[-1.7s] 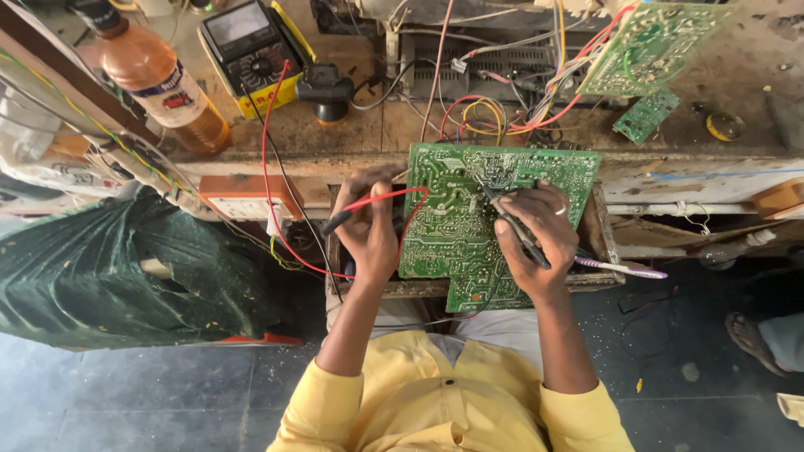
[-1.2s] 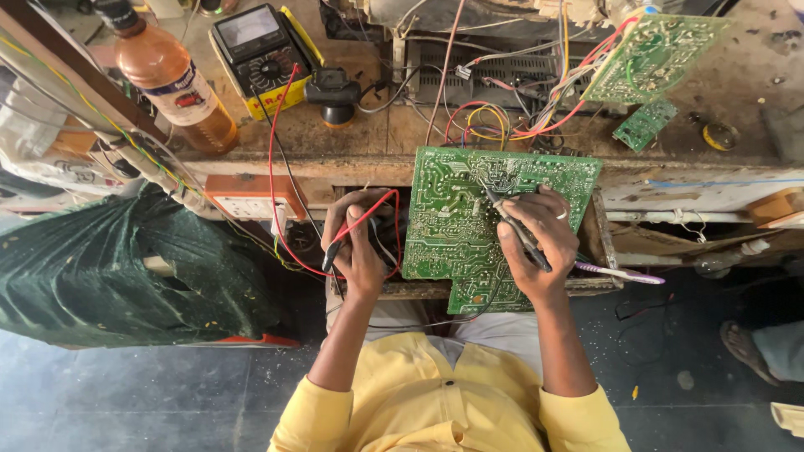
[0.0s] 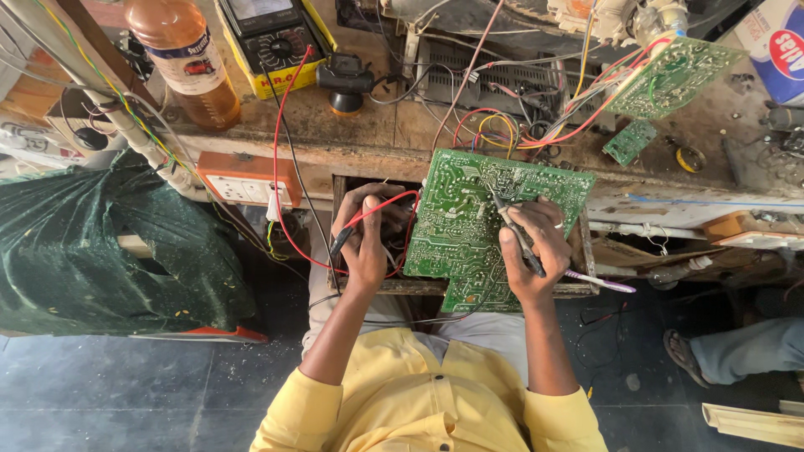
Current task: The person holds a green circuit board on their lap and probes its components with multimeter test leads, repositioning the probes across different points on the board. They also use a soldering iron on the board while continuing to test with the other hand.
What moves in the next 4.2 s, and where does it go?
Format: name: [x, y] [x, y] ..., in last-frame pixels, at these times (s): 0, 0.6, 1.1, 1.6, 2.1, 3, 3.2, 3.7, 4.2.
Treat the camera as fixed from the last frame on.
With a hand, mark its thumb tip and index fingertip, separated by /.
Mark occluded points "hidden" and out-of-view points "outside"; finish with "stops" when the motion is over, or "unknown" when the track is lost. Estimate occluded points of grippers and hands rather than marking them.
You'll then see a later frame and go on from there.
red multimeter test probe: [353, 223] [353, 222] [352, 221] [338, 225] [341, 225] [357, 259] [383, 238] [395, 237] [398, 235]
black multimeter test probe with taped grip: [516, 231] [523, 236] [522, 237] [523, 238] [526, 235] [528, 236] [529, 233] [536, 235] [538, 231]
left hand: [370, 197]/[384, 190] [365, 198]/[376, 183] [364, 199]/[366, 180] [356, 204]/[358, 195] [358, 205]/[360, 192] [391, 252]/[379, 240] [414, 223]/[404, 218] [428, 221]/[421, 216] [427, 217]/[423, 212]
right hand: [506, 228]/[511, 211] [511, 230]/[519, 213] [510, 232]/[517, 215] [511, 232]/[517, 214] [512, 228]/[518, 212] [513, 229]/[521, 213] [513, 224]/[521, 209] [519, 227]/[528, 211] [525, 224]/[534, 209]

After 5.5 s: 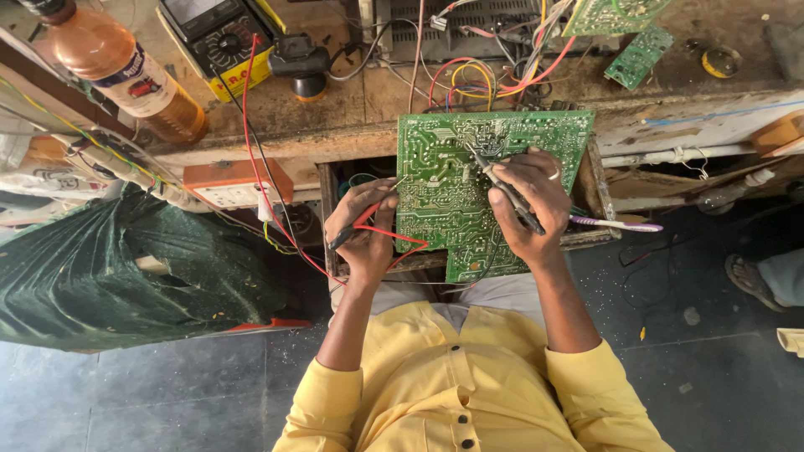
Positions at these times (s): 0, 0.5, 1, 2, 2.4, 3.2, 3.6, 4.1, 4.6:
black multimeter test probe with taped grip: [509, 193] [512, 191] [513, 187] [517, 189] [518, 190] [526, 192] [534, 189] stops
right hand: [491, 189]/[497, 170] [492, 187]/[499, 167] [493, 185]/[499, 164] [497, 184]/[504, 164] [498, 185]/[505, 164] [509, 183]/[518, 161] [516, 180]/[526, 160] [520, 171]/[530, 147] [522, 176]/[532, 154]

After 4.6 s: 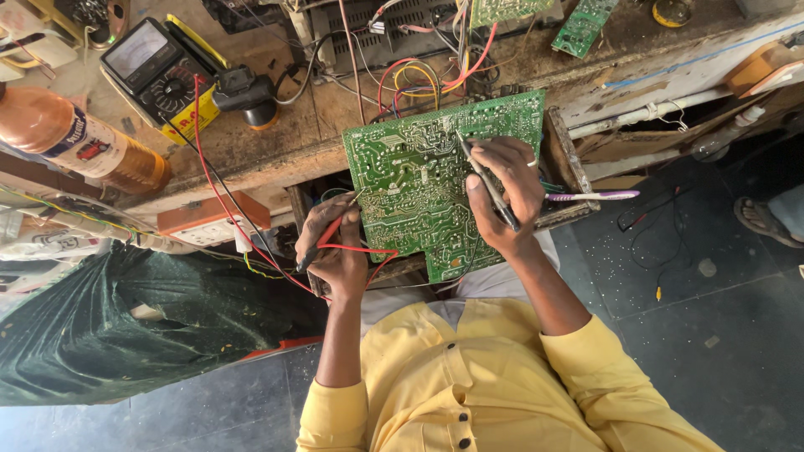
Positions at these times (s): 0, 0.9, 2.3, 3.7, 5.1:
red multimeter test probe: [327, 235] [326, 237] [326, 234] [324, 238] [309, 221]
black multimeter test probe with taped grip: [487, 182] [485, 191] [472, 189] stops
left hand: [350, 209]/[343, 208] [351, 211]/[343, 207] [352, 207]/[344, 202] [353, 211]/[346, 206] [351, 206]/[332, 192]
right hand: [471, 174]/[476, 151] [467, 185]/[470, 163] [454, 183]/[459, 160] [455, 186]/[458, 161] [450, 188]/[454, 162]

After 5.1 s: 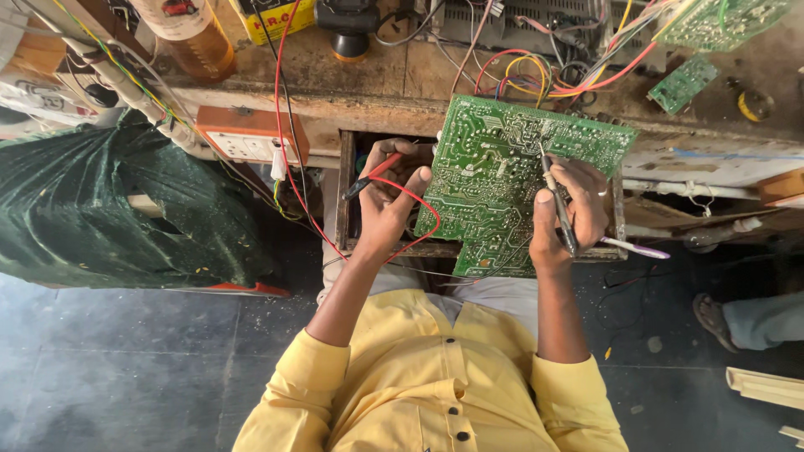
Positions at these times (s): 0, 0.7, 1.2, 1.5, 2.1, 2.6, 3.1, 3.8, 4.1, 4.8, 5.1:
red multimeter test probe: [378, 172] [375, 175] [373, 176] [365, 180] [352, 178] [356, 181] [363, 185] [379, 199] [379, 200] [392, 224] [399, 229]
left hand: [427, 173]/[410, 152] [422, 177]/[406, 160] [423, 174]/[407, 159] [391, 163]/[403, 156] [344, 166]/[390, 156] [351, 165]/[382, 177] [373, 168]/[392, 173] [407, 182]/[409, 167] [407, 183]/[408, 170] [423, 204]/[407, 199] [429, 213]/[415, 209]

